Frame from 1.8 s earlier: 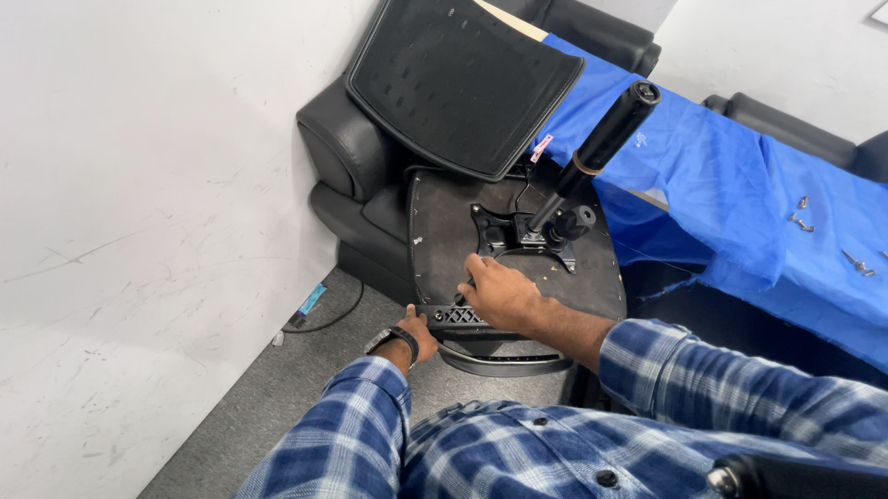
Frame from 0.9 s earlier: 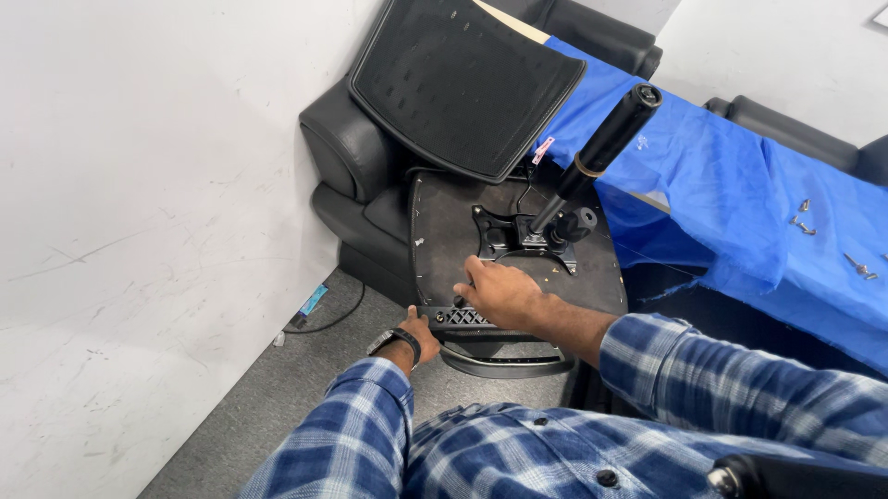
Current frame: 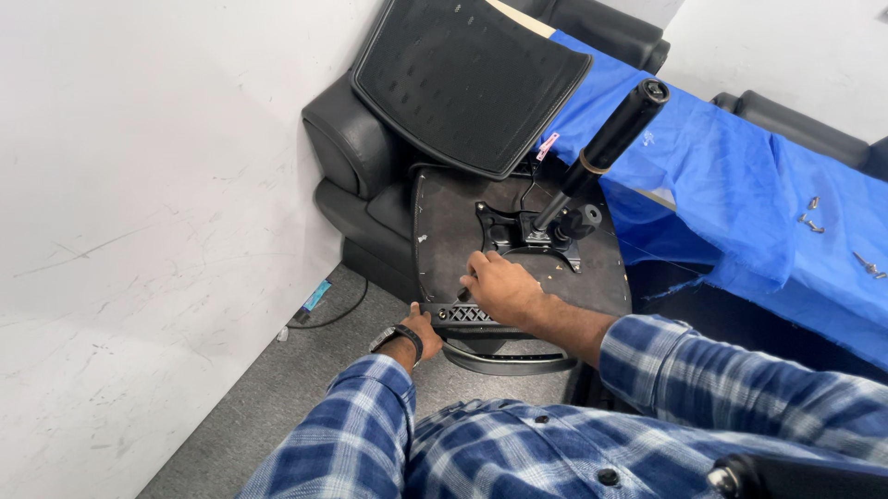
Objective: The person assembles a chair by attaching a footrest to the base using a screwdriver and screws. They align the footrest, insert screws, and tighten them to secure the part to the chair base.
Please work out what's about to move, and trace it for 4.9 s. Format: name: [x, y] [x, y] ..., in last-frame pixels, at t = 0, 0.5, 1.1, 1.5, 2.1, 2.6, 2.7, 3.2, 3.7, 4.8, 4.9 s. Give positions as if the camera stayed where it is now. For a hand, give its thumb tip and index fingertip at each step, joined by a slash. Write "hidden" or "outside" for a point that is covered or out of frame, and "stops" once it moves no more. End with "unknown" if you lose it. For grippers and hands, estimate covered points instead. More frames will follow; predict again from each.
right hand: [465, 281]/[475, 269] [463, 287]/[469, 272] [470, 291]/[473, 271] [468, 292]/[472, 273] [479, 299]/[468, 273] [475, 301]/[469, 273] [475, 301]/[465, 275] [475, 301]/[464, 276] [463, 295]/[468, 278] [472, 294]/[474, 271] [479, 299]/[471, 273]

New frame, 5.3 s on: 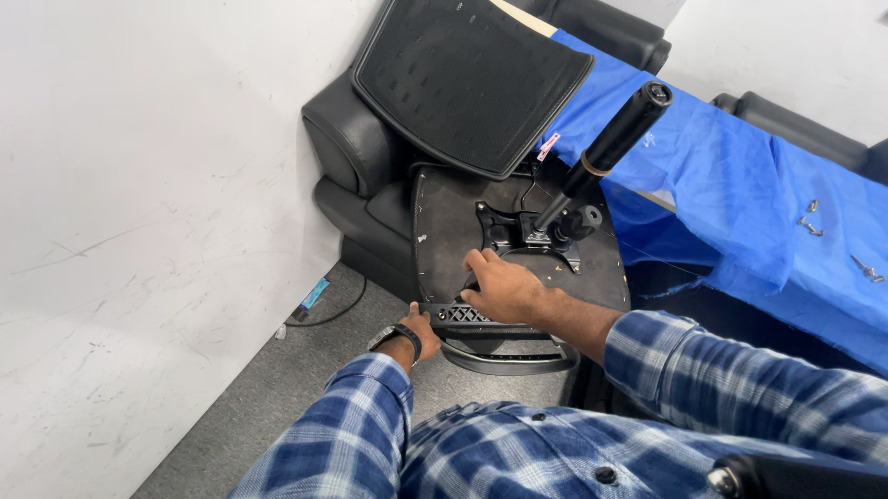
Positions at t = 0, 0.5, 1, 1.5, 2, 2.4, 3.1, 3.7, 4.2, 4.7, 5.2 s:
right hand: [471, 294]/[474, 270] [466, 296]/[470, 271] [472, 299]/[470, 269] [471, 296]/[468, 269] [473, 298]/[467, 267] [468, 294]/[470, 273] [473, 295]/[470, 273] [474, 295]/[475, 275] [490, 300]/[487, 279] stops

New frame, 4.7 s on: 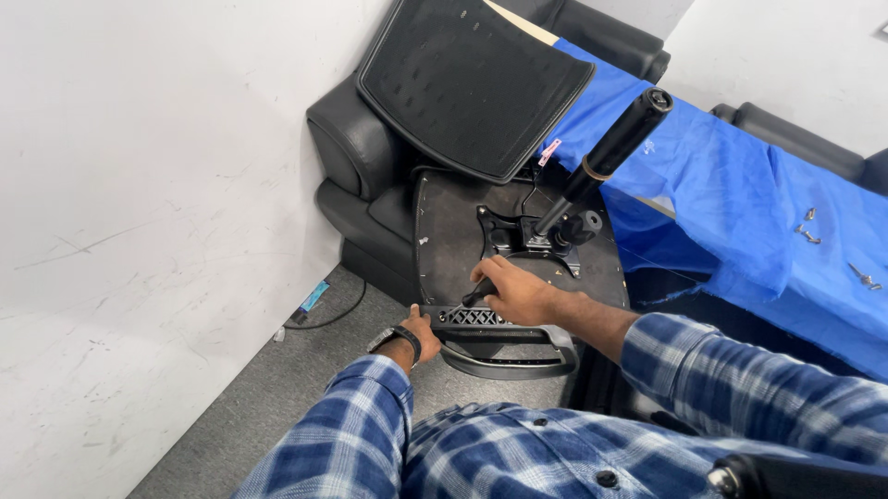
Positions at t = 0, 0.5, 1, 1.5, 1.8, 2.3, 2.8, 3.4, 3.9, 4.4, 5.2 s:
black-handled screwdriver: [475, 295] [472, 293] [469, 294] [468, 294] [466, 297] [465, 295] [468, 298] [459, 305] stops
left hand: [430, 343]/[424, 315] [430, 343]/[424, 316] [430, 343]/[425, 316] [431, 344]/[425, 316] [430, 343]/[424, 315] [431, 343]/[424, 316] [422, 317]/[410, 315] [401, 294]/[422, 320] stops
right hand: [489, 299]/[476, 277] [483, 297]/[477, 275] [483, 303]/[475, 276] [483, 303]/[474, 277] [469, 296]/[480, 280] [471, 300]/[476, 278] [478, 307]/[476, 283] [472, 324]/[463, 301] [463, 324]/[459, 309] [450, 298]/[465, 314] [450, 300]/[459, 301]

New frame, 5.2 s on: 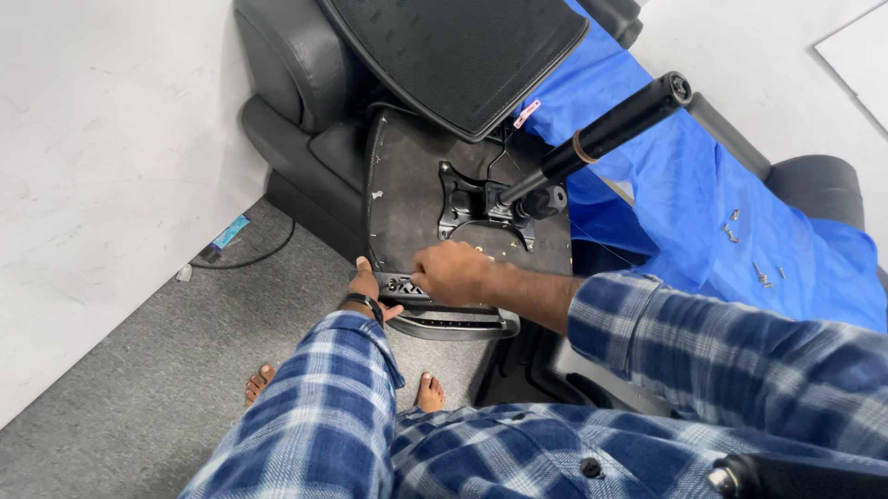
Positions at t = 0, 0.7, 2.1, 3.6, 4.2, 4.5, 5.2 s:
black-handled screwdriver: [418, 281] [420, 272] [423, 282] [433, 283] [407, 287] [422, 287] [509, 287]
black plastic footrest: [444, 308] [443, 306] [442, 306] [439, 304] [440, 308] [437, 304] [476, 311]
left hand: [358, 258]/[371, 278] [358, 259]/[371, 274] [363, 264]/[370, 275] [359, 262]/[366, 280] [367, 264]/[370, 279] [360, 260]/[365, 280] [378, 273]/[381, 294]
right hand: [417, 278]/[425, 278] [436, 279]/[436, 271] [426, 281]/[433, 287] [426, 276]/[419, 287] [429, 307]/[423, 297] [422, 290]/[423, 295] [514, 300]/[506, 287]

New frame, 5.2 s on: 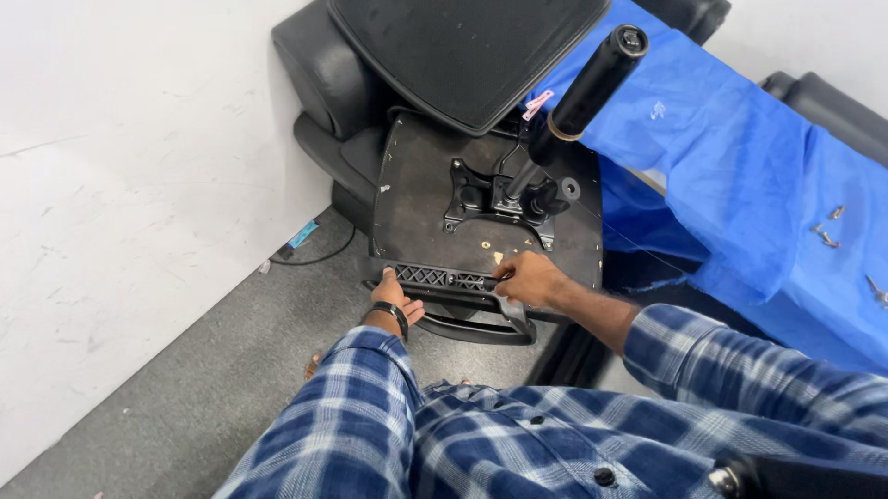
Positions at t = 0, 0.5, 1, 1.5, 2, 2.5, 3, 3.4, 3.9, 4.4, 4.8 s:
black-handled screwdriver: [499, 277] [456, 281] [462, 283] [509, 313] [581, 303] [715, 282] [830, 259] [817, 238] [851, 241] [833, 253] [795, 241]
black plastic footrest: [452, 298] [439, 298] [434, 292] [441, 297] [466, 298] [450, 304] stops
metal screw: [819, 229] [819, 229] [819, 229] [819, 229] [819, 229] [819, 229] [819, 229] [794, 227] [834, 223] [809, 230] [760, 231]
left hand: [386, 266]/[397, 287] [406, 261]/[411, 285] [413, 259]/[419, 297] [419, 272]/[426, 305] [500, 297]/[493, 312] [653, 268]/[635, 279] [775, 232]/[770, 228] [776, 232]/[774, 228] [815, 227]/[811, 225] [795, 236]/[781, 238] [743, 239]/[730, 243]
right hand: [501, 290]/[499, 278] [481, 296]/[473, 289] [467, 295]/[471, 294] [510, 305]/[509, 323] [585, 329]/[581, 328] [692, 276]/[701, 299] [807, 247]/[801, 247] [794, 235]/[790, 236] [828, 231]/[816, 235] [803, 241]/[786, 239] [758, 236]/[736, 237]

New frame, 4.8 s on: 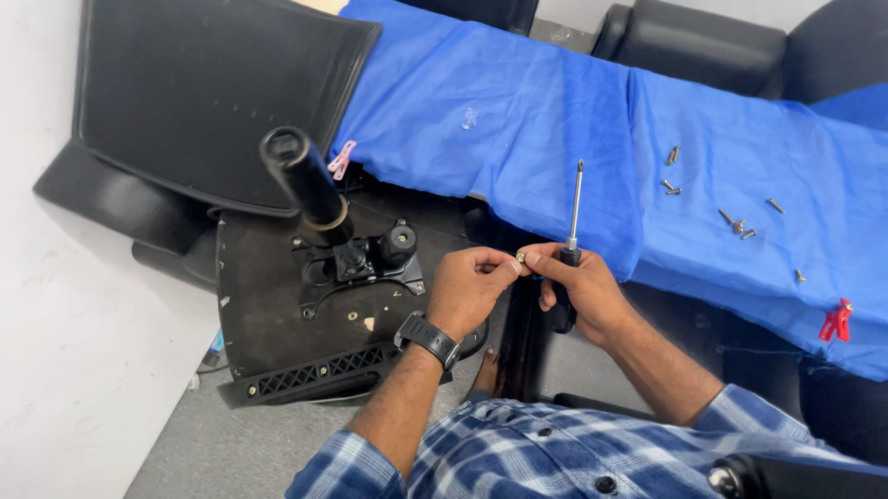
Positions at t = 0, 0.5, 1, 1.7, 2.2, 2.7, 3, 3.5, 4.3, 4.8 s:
black-handled screwdriver: [570, 248] [467, 331] [460, 339] [432, 316] [426, 321] [425, 322] [414, 324] [410, 320] [415, 337] [407, 343]
black plastic footrest: [330, 378] [330, 378] [317, 375] [340, 368] [346, 359] [350, 358] [352, 355] [360, 345] [354, 354] [352, 362]
metal screw: [522, 258] [408, 354] [420, 362] [407, 338] [399, 337] [397, 340] [394, 339] [390, 345] [383, 355] [383, 355]
left hand: [516, 265]/[515, 267] [413, 352]/[414, 351] [380, 357]/[388, 367] [361, 328]/[372, 348] [356, 333]/[372, 355] [358, 350]/[371, 364] [360, 355]/[373, 366] [362, 358]/[374, 371] [350, 345]/[360, 351] [345, 353]/[356, 360]
right hand: [532, 256]/[520, 258] [425, 348]/[424, 343] [435, 352]/[435, 351] [417, 337]/[418, 337] [406, 335]/[406, 333] [406, 335]/[407, 335] [403, 338]/[409, 329] [397, 329]/[416, 326] [424, 343]/[431, 315] [413, 347]/[416, 321]

